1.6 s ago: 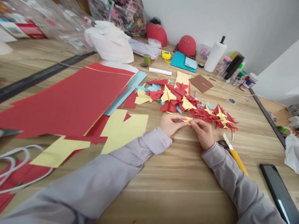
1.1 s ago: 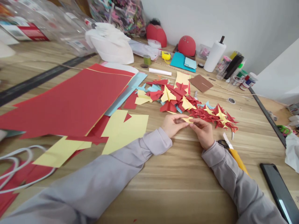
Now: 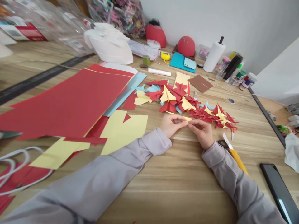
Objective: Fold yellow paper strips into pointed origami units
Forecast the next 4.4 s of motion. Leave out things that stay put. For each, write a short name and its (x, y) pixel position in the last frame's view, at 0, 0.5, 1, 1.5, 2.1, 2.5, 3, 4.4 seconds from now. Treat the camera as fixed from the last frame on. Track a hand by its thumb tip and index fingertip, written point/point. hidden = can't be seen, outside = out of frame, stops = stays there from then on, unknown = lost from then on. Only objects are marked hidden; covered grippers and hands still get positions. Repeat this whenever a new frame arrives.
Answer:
left hand: (191, 124)/(187, 121) (189, 125)/(187, 123) (188, 123)/(188, 121) (189, 124)/(187, 122) (190, 125)/(188, 122) (190, 125)/(188, 122) (189, 123)/(189, 118) (186, 117)/(181, 117)
right hand: (189, 126)/(189, 123) (189, 124)/(190, 124) (191, 123)/(193, 120) (191, 123)/(192, 120) (189, 126)/(190, 120) (190, 125)/(190, 119) (192, 123)/(193, 117) (187, 129)/(192, 113)

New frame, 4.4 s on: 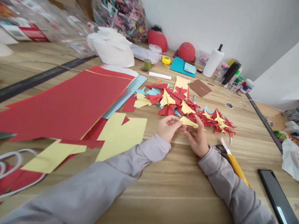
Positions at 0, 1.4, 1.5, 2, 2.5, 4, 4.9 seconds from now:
left hand: (185, 121)/(180, 121) (190, 127)/(185, 127) stops
right hand: (186, 133)/(191, 118) (188, 129)/(190, 128) (188, 129)/(189, 128) (189, 129)/(190, 128) (188, 129)/(191, 126) stops

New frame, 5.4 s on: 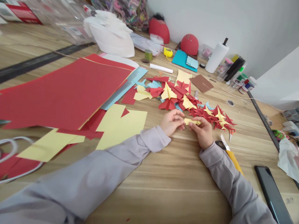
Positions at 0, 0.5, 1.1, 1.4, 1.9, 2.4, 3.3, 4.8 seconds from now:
left hand: (187, 121)/(183, 116) (189, 123)/(184, 117) (189, 126)/(185, 118) (189, 124)/(186, 117) (190, 125)/(186, 119) (190, 121)/(187, 117) (185, 118)/(182, 116) (191, 124)/(191, 124)
right hand: (189, 124)/(192, 120) (187, 125)/(191, 121) (187, 127)/(191, 121) (189, 126)/(192, 120) (189, 126)/(191, 118) (196, 119)/(192, 116) (196, 122)/(197, 120) (190, 126)/(192, 123)

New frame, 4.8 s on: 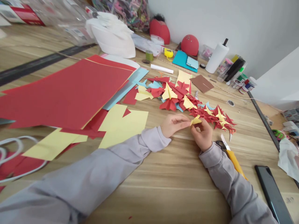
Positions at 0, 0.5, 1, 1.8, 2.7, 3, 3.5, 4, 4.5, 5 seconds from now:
yellow folded paper plane: (196, 121) (199, 122) (195, 127) (189, 132) (200, 127) (201, 126) (197, 121) (194, 119) (197, 120) (194, 118)
left hand: (192, 124)/(191, 124) (191, 122)/(189, 119) (192, 125)/(189, 119) (189, 124)/(188, 126) (189, 117)/(188, 120) (193, 124)/(190, 123) (194, 128)/(190, 123) (192, 125)/(188, 122) stops
right hand: (191, 126)/(192, 123) (200, 129)/(200, 127) (198, 135)/(193, 128) (195, 138)/(190, 133) (201, 132)/(200, 130) (202, 130)/(201, 130) (197, 129)/(195, 124) (191, 127)/(193, 124) (190, 126)/(193, 124) (188, 128)/(191, 125)

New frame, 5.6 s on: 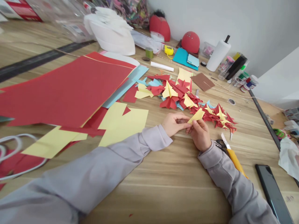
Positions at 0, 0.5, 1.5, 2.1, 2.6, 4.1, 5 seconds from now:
yellow folded paper plane: (197, 116) (198, 119) (201, 121) (202, 118) (200, 117) (201, 115) (198, 113)
left hand: (194, 126)/(192, 121) (193, 129)/(187, 123) (194, 130)/(189, 132) (193, 128)/(183, 134) (193, 125)/(182, 133) (193, 126)/(187, 132) (193, 124)/(185, 130)
right hand: (193, 121)/(192, 123) (189, 122)/(189, 130) (190, 123)/(193, 131) (194, 120)/(194, 129) (193, 119)/(194, 126) (193, 121)/(190, 128) (196, 119)/(196, 122)

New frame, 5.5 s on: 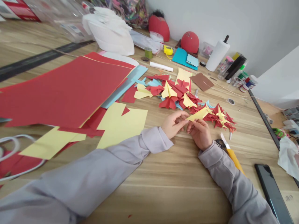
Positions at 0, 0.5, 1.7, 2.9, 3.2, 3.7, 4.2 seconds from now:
yellow folded paper plane: (199, 115) (199, 114) (200, 119) (200, 122) (194, 122) (184, 88) (177, 91)
left hand: (190, 121)/(190, 117) (189, 120)/(192, 119) (192, 130)/(194, 131) (188, 125)/(192, 123) (182, 118)/(187, 117) (173, 113)/(175, 113) (176, 114)/(177, 117)
right hand: (193, 121)/(193, 123) (193, 120)/(193, 123) (197, 126)/(197, 122) (199, 124)/(201, 122) (194, 127)/(199, 128) (184, 96)/(185, 99) (196, 131)/(194, 129)

